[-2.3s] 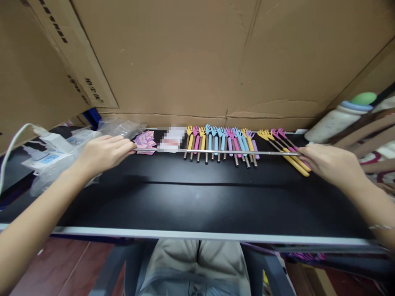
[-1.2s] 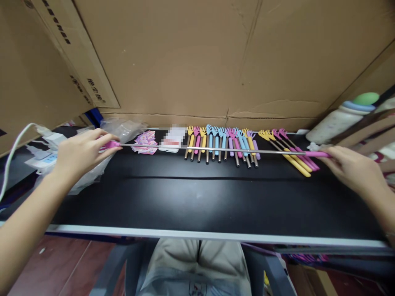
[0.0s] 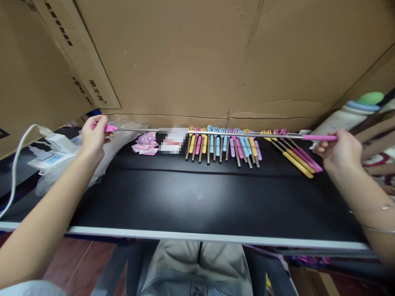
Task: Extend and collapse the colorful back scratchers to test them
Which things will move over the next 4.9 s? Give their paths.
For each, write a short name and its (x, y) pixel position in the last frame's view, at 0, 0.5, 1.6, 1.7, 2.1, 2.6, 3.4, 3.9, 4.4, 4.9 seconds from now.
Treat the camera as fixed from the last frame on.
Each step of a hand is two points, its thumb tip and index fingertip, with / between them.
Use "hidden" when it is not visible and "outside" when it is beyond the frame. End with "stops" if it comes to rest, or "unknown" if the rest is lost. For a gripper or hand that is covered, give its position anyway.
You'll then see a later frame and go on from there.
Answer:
pink telescopic back scratcher: (215, 133) (214, 138) (207, 149) (207, 150) (210, 155) (214, 158) (219, 164) (218, 153) (220, 152) (217, 152)
left hand: (107, 120)/(108, 119) (100, 121)/(107, 122) (147, 136)/(147, 137) (157, 140)/(156, 141) (184, 143)/(183, 146) (190, 161)/(191, 157) (187, 162)/(179, 162) (134, 148)/(128, 150) (128, 145)/(123, 147) (119, 147)/(112, 149)
right hand: (330, 136)/(331, 136) (335, 136)/(333, 141) (281, 143)/(278, 148) (271, 144)/(268, 150) (240, 149)/(235, 156) (239, 158)/(236, 155) (234, 167)/(240, 167) (296, 159)/(304, 158) (313, 163)/(321, 162) (311, 160)/(322, 163)

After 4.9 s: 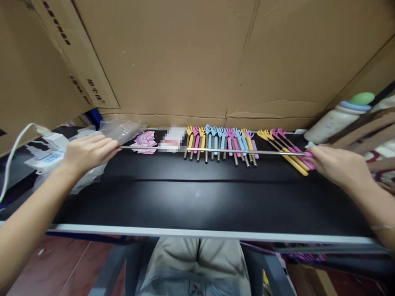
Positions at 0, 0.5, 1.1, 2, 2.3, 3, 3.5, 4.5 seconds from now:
pink telescopic back scratcher: (215, 150) (212, 161) (218, 171) (216, 149) (218, 148) (216, 154) (216, 166) (217, 153)
left hand: (118, 145)/(110, 148) (174, 159)/(164, 162) (206, 168)/(195, 170) (125, 143)/(110, 145) (129, 144)/(118, 144) (158, 150)/(148, 153) (206, 166)/(196, 167) (146, 153)/(139, 154)
right hand: (307, 158)/(317, 161) (245, 163)/(253, 166) (215, 171)/(222, 171) (305, 149)/(310, 152) (311, 152)/(312, 151) (269, 156)/(271, 156) (219, 167)/(223, 168) (285, 156)/(287, 154)

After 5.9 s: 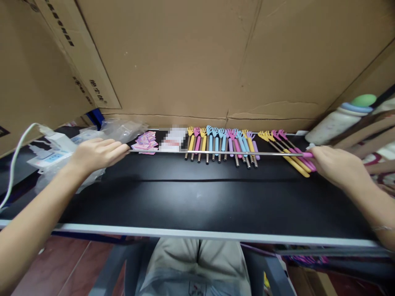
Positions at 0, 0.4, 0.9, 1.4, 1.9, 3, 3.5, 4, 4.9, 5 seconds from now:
pink telescopic back scratcher: (215, 152) (216, 167) (217, 177) (219, 165) (219, 150) (217, 153) (221, 165) (220, 172) (212, 165) (212, 166)
left hand: (133, 149)/(125, 152) (185, 163)/(175, 167) (207, 175)/(197, 177) (175, 163)/(167, 163) (130, 145)/(118, 148) (134, 143)/(123, 147) (185, 159)/(178, 163) (197, 168)/(189, 173) (195, 163)/(187, 164) (195, 164)/(188, 165)

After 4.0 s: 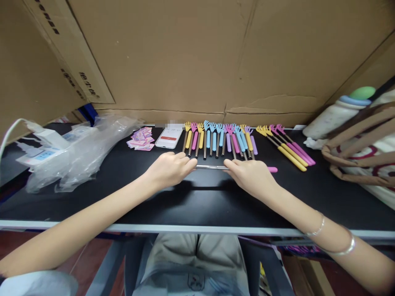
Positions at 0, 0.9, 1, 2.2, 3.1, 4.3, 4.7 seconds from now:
pink telescopic back scratcher: (217, 168) (210, 160) (210, 161) (215, 150) (217, 150) (219, 170) (215, 153)
left hand: (194, 164)/(187, 169) (192, 159)/(184, 160) (193, 159)/(185, 161) (116, 140)/(106, 144) (125, 145)/(118, 147) (201, 166)/(191, 167) (135, 147)/(126, 148)
right hand: (226, 168)/(230, 170) (226, 164)/(234, 164) (226, 164)/(234, 164) (303, 155)/(313, 161) (312, 155)/(305, 151) (223, 170)/(233, 172) (283, 157)/(293, 161)

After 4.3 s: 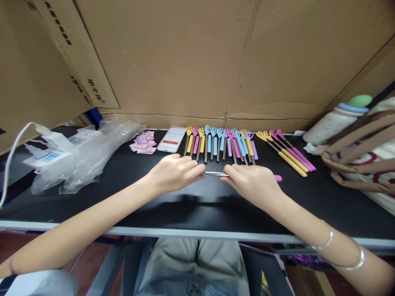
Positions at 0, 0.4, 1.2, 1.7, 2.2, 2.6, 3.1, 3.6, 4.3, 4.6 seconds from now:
pink telescopic back scratcher: (220, 174) (216, 158) (218, 158) (217, 156) (212, 167) (215, 178) (217, 165) (217, 158) (216, 156) (218, 153)
left hand: (202, 171)/(192, 171) (138, 151)/(129, 151) (121, 149)/(114, 150) (117, 146)/(108, 149) (180, 161)/(172, 167) (199, 176)/(193, 181) (175, 161)/(165, 162) (128, 150)/(115, 151) (121, 148)/(110, 148) (132, 146)/(123, 147)
right hand: (223, 174)/(234, 176) (283, 163)/(293, 166) unknown

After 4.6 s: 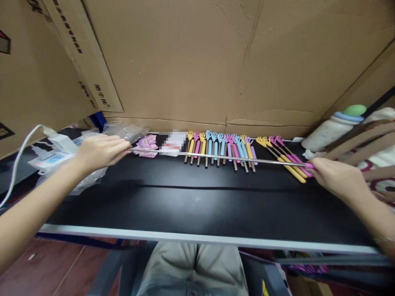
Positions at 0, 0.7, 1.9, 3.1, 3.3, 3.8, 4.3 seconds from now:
pink telescopic back scratcher: (218, 157) (214, 180) (222, 158) (215, 174) (216, 179) (216, 181) (219, 168)
left hand: (134, 149)/(126, 149) (204, 179)/(195, 182) (136, 152)/(126, 152) (179, 165)/(174, 169) (185, 170)/(181, 175) (203, 176)/(198, 180) (202, 166)/(201, 161)
right hand: (301, 166)/(311, 171) (223, 181)/(231, 184) (308, 165)/(312, 168) (237, 179)/(245, 182) (232, 181)/(239, 184) (216, 181)/(224, 182) (225, 169)/(227, 167)

